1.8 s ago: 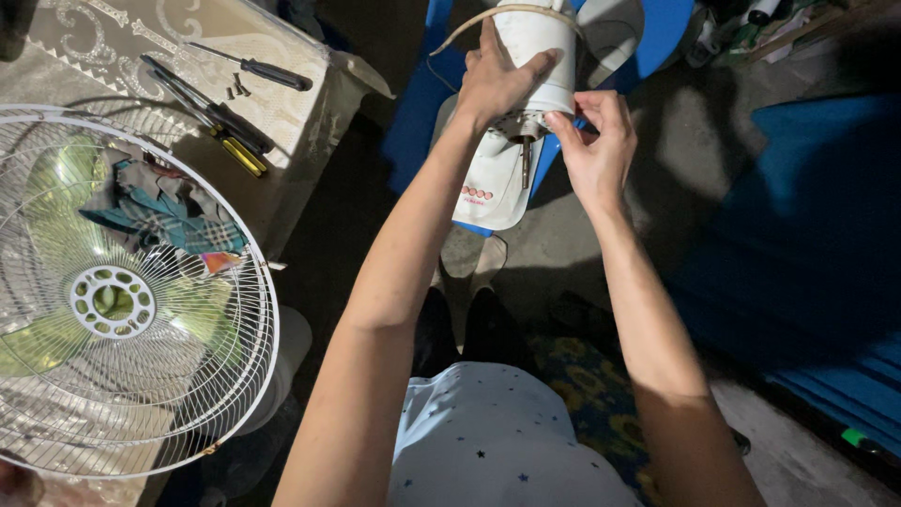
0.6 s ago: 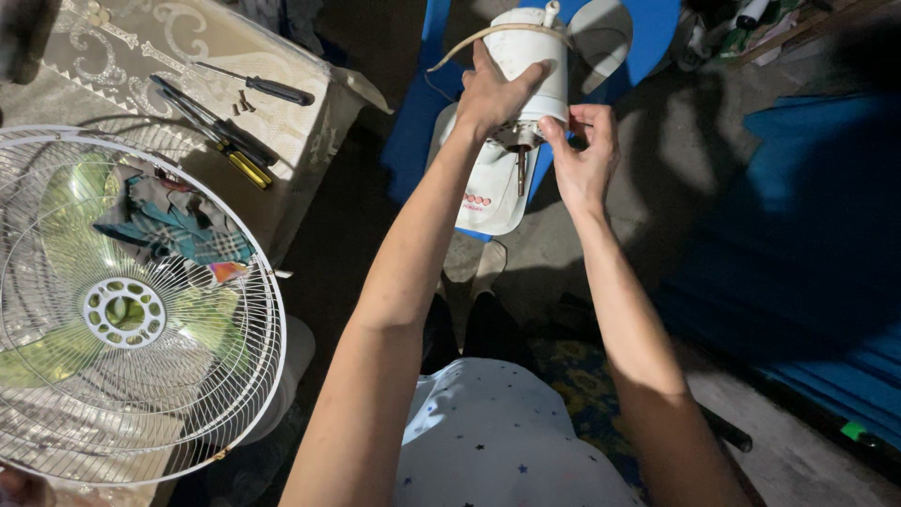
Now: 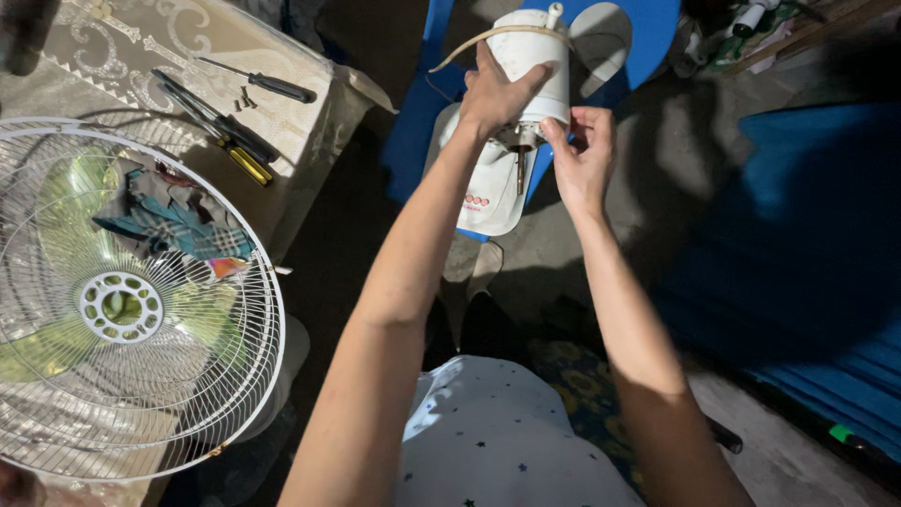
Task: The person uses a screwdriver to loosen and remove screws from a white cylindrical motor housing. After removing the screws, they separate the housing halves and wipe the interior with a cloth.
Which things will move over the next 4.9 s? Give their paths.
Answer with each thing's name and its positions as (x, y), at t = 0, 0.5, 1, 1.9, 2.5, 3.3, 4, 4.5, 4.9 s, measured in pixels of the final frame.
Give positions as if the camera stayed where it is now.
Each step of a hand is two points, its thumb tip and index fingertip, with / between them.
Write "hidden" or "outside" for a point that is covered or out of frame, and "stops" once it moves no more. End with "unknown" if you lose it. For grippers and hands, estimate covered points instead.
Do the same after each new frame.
white fan with cylindrical motor housing: (532, 68) (518, 78) (516, 80) (514, 78) (518, 69) (518, 75) (516, 61) stops
round white vented motor cover: (528, 128) (511, 139) (515, 142) (515, 140) (518, 135) (519, 138) (522, 125) stops
left hand: (547, 74)/(470, 41) (490, 147)/(480, 133) (500, 153)/(481, 141) (493, 146)/(483, 140) (535, 75)/(464, 73) (529, 83)/(464, 77) (541, 74)/(459, 39) (538, 84)/(462, 48) (539, 83)/(461, 50)
right hand: (546, 124)/(573, 117) (504, 113)/(570, 64) (504, 104)/(554, 74) (507, 100)/(549, 63) (520, 111)/(552, 92) (513, 121)/(564, 100) (543, 129)/(554, 111) (541, 135)/(555, 119) (554, 121)/(550, 123)

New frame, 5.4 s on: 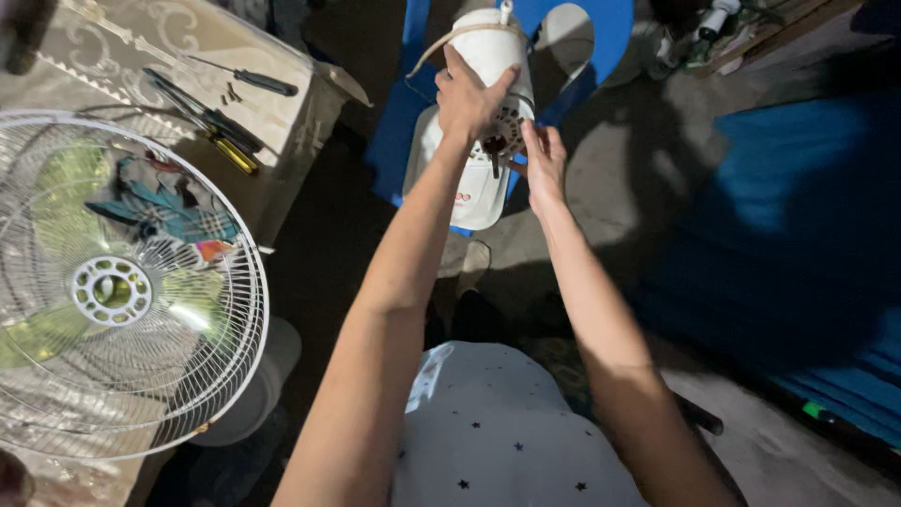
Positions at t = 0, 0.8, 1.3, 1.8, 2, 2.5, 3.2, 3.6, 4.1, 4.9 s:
white fan with cylindrical motor housing: (493, 59) (453, 44) stops
round white vented motor cover: (504, 131) (505, 129) (482, 171) (306, 231) (233, 280) (142, 348) (142, 298) (205, 258) (279, 222) (319, 229)
teal plaid cloth: (166, 206) (166, 206) (166, 206) (166, 206) (166, 206) (166, 206) (181, 208) (302, 145) (376, 181) (254, 256)
left hand: (517, 71)/(442, 44) (464, 117)/(470, 121) (427, 161)/(463, 163) (239, 239)/(277, 198) (163, 298)/(194, 259) (79, 378)/(110, 339) (79, 325)/(107, 285) (138, 270)/(174, 237) (200, 216)/(259, 194) (254, 205)/(313, 182)
right hand: (527, 124)/(527, 132) (537, 143)/(543, 130) (520, 182)/(524, 158) (382, 213)/(363, 187) (295, 204)/(285, 190) (181, 163)/(161, 142) (241, 149)/(186, 143) (371, 113)/(320, 97) (417, 136)/(397, 110) (333, 258)/(277, 253)

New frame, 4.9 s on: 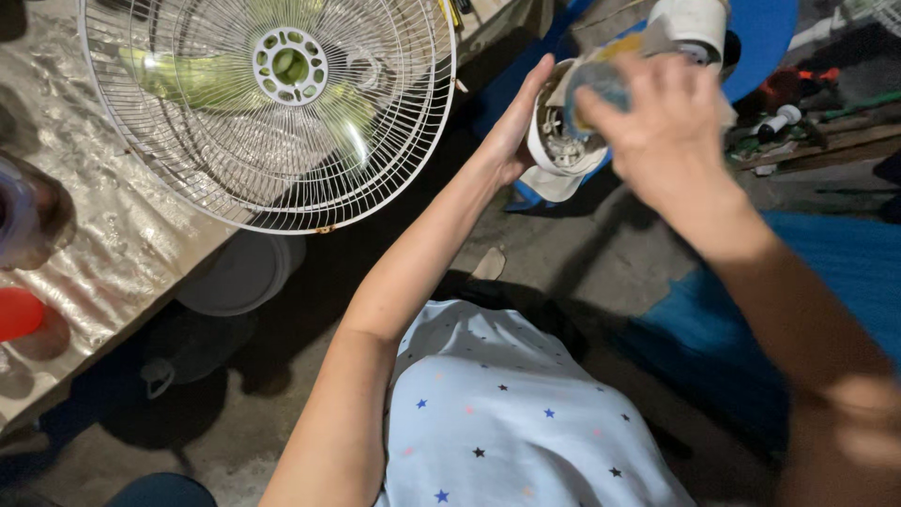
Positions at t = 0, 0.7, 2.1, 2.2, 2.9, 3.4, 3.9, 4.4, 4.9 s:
round white vented motor cover: (566, 120) (582, 125) (617, 148) (620, 152) (651, 194) (648, 215) (661, 213) (666, 206) (663, 201)
teal plaid cloth: (602, 87) (628, 101) (704, 125) (690, 143) (776, 202) (718, 223) (759, 254) (766, 274) (750, 276)
left hand: (546, 61)/(584, 77) (566, 65)/(601, 90) (612, 95)/(639, 107) (611, 95)/(639, 100) (656, 143)/(676, 162) (680, 171)/(692, 183) (665, 160)/(686, 186) (646, 144)/(682, 174) (647, 140)/(684, 171)
right hand: (626, 138)/(591, 104) (644, 140)/(621, 115) (706, 172)/(719, 131) (675, 190)/(687, 145) (749, 271)/(767, 237) (672, 258)/(671, 224) (734, 274)/(761, 250) (759, 287)/(803, 256) (723, 289)/(777, 267)

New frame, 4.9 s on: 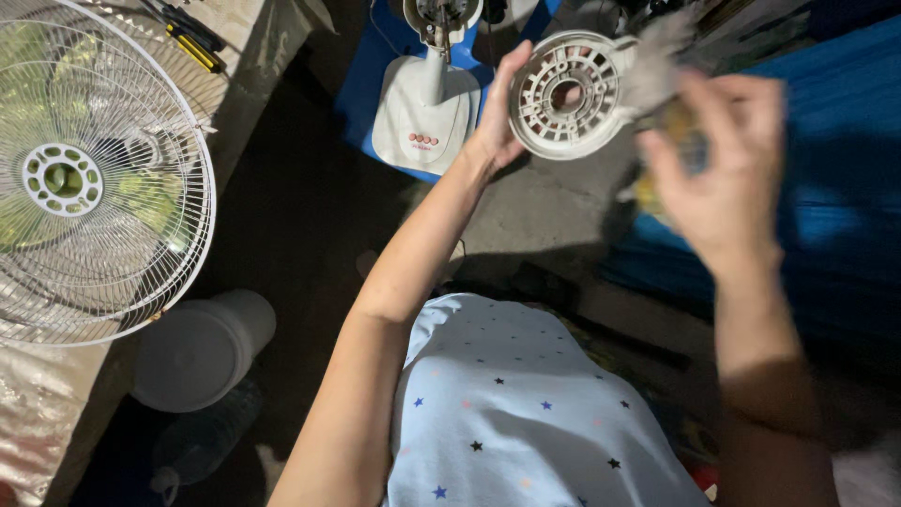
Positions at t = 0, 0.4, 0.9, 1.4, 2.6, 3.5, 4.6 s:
round white vented motor cover: (569, 96) (595, 75) (561, 93) (548, 108) (545, 108) (540, 91) (547, 101)
teal plaid cloth: (664, 120) (579, 164) (670, 123) (601, 96) (593, 60) (524, 112) (614, 94)
left hand: (519, 46)/(574, 57) (576, 88)/(591, 74) (515, 51)/(558, 58) (505, 57)/(553, 69) (518, 57)/(558, 76) (500, 42)/(545, 74) (516, 55)/(537, 66)
right hand: (653, 147)/(686, 97) (573, 133)/(575, 107) (662, 119)/(689, 81) (599, 140)/(595, 91) (555, 106)/(562, 83) (525, 158)/(517, 135) (600, 105)/(621, 87)

